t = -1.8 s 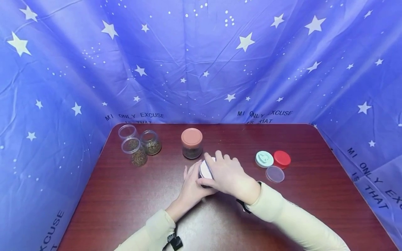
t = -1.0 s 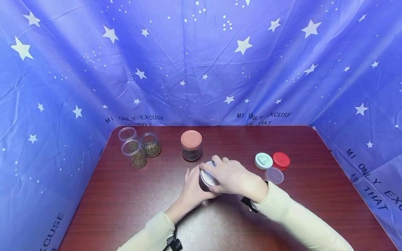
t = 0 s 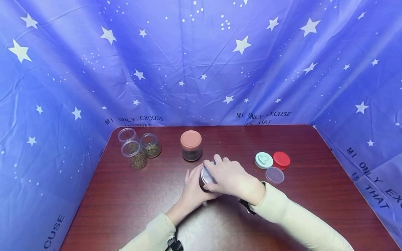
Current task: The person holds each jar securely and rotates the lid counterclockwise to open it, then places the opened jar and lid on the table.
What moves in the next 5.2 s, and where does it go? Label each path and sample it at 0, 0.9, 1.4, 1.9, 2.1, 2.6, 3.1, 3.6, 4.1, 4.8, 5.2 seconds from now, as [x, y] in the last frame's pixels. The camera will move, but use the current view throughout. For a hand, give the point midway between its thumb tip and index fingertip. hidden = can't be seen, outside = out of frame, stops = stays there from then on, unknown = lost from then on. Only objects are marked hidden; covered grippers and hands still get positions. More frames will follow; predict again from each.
silver-white jar lid: [212, 174] [213, 175] [214, 176] [215, 177] [217, 175] [243, 155] [252, 164] [252, 174] stops
wide clear jar of dried leaves: [209, 181] [210, 182] [211, 182] [212, 183] [212, 182] [211, 176] [208, 175] [208, 176] [208, 177] [203, 175] [199, 174]
left hand: [219, 178] [220, 180] [221, 180] [222, 181] [221, 181] [217, 177] [215, 176] [215, 177] [215, 177] [209, 175] [205, 174]
right hand: [211, 175] [211, 175] [215, 181] [219, 185] [220, 181] [241, 156] [252, 166] [255, 177] [257, 178] [254, 176] [248, 171]

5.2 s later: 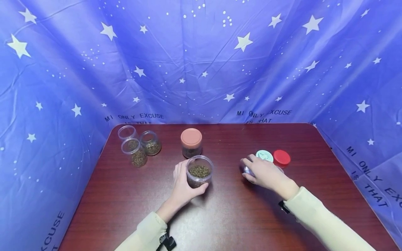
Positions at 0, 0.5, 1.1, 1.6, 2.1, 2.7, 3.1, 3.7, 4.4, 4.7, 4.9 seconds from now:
wide clear jar of dried leaves: [199, 172] [178, 160] [126, 147] [101, 152] [112, 157] [117, 158] stops
left hand: [205, 172] [183, 160] [131, 148] [106, 151] [115, 159] [119, 161] [118, 159] [118, 151] [185, 161] [194, 166] [196, 167]
right hand: [249, 169] [246, 170] [247, 170] [249, 169] [251, 170] [252, 172] [250, 173] [248, 173] [235, 165] [230, 167] [230, 168]

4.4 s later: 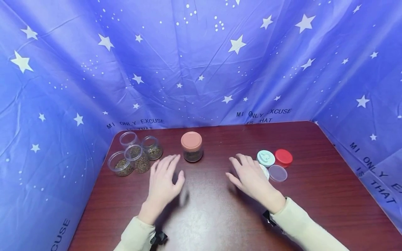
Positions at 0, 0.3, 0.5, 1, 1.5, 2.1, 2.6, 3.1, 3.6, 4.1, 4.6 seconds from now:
salmon-pink jar lid: [191, 140] [191, 140] [191, 140] [191, 140] [191, 140] [190, 141] [196, 142] [210, 147] [220, 157] [222, 163] [221, 162]
thick glass jar of dried leaves: [192, 154] [192, 154] [192, 154] [192, 154] [192, 154] [191, 154] [197, 156] [208, 161] [211, 170] [210, 176] [209, 175]
left hand: [185, 164] [195, 169] [196, 169] [196, 170] [195, 173] [195, 175] [196, 176] [195, 176] [193, 177] [192, 175] [211, 176]
right hand: [235, 166] [230, 168] [230, 169] [228, 169] [206, 149] [187, 142] [194, 143] [208, 147] [220, 155] [221, 161] [220, 160]

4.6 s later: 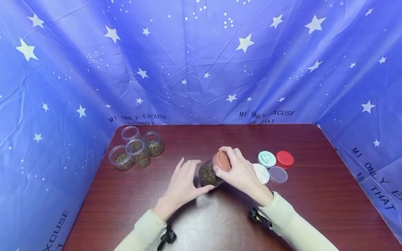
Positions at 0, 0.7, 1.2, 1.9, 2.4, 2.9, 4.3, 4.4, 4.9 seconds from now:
salmon-pink jar lid: [223, 161] [219, 163] [217, 163] [210, 165] stops
left hand: [213, 175] [220, 172] [218, 173] [215, 173] [215, 174] [215, 173] [214, 173] [215, 173] [217, 174]
right hand: [223, 159] [219, 161] [216, 158] [210, 163] [207, 166] [207, 167] [206, 170] [205, 164] [209, 169]

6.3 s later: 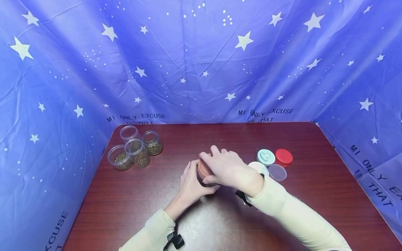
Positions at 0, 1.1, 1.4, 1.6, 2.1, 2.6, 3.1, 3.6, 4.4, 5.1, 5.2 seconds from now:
salmon-pink jar lid: [209, 167] [209, 164] [210, 167] [210, 168] [211, 168] [211, 167] [210, 170] [209, 165] [211, 169] [228, 160] [232, 157]
right hand: [208, 171] [208, 166] [209, 171] [211, 173] [207, 167] [210, 170] [208, 174] [208, 167] [214, 175] [231, 164] [234, 161]

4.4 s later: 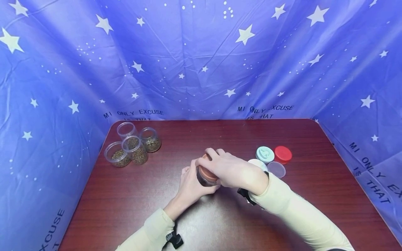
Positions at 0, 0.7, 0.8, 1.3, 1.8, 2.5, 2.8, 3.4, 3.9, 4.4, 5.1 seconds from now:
salmon-pink jar lid: [210, 168] [228, 158] [232, 156] [242, 149] [244, 148] stops
thick glass jar of dried leaves: [207, 177] [207, 171] [207, 171] [204, 170] [203, 169] [201, 170] [201, 170] [200, 169] [197, 167] [180, 162] [138, 161]
left hand: [216, 172] [213, 173] [213, 173] [210, 172] [208, 172] [207, 172] [207, 172] [206, 171] [203, 169] [188, 164] [144, 163]
right hand: [213, 174] [230, 162] [234, 160] [242, 152] [244, 151] [243, 154] [244, 153] [239, 147] [231, 159] stops

